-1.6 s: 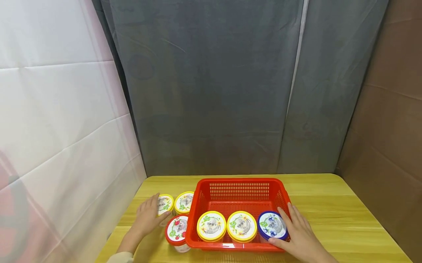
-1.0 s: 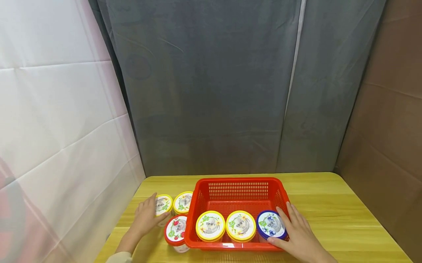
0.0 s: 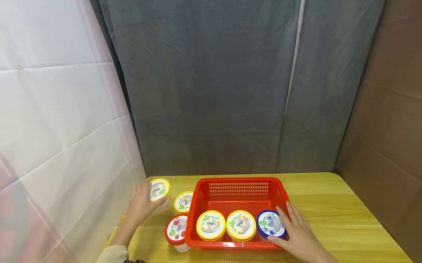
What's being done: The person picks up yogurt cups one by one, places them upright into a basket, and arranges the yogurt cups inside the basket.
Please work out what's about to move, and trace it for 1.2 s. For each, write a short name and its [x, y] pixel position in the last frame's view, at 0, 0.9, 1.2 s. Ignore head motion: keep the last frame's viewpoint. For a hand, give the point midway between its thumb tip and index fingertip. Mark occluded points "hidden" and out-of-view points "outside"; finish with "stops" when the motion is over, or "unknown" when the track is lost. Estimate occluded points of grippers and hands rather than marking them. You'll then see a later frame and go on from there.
yogurt cup with yellow-rimmed lid: [160, 192] [174, 179] hidden
left hand: [150, 187] [164, 173] unknown

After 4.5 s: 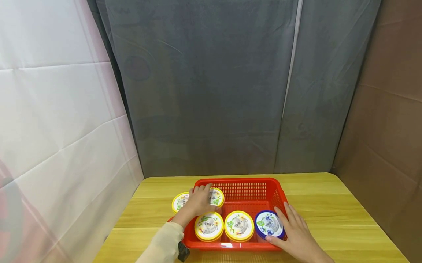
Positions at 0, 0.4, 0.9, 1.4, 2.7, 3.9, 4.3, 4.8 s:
left hand: [207, 195] [207, 195] [202, 189] [183, 187] [176, 200] [178, 200] [178, 201] [172, 200]

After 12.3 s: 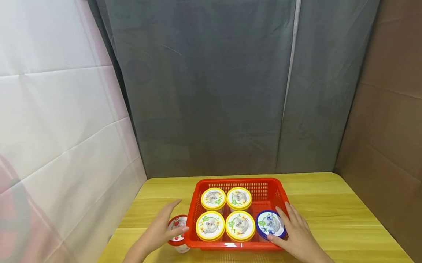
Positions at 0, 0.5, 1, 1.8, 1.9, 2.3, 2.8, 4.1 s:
yogurt cup with red-rimmed lid: [177, 232] [177, 232] [177, 232] [173, 234] [172, 234] [170, 231] [163, 214] hidden
left hand: [177, 212] [173, 226] [173, 227] [168, 228] [166, 228] [162, 224] [155, 208] unknown

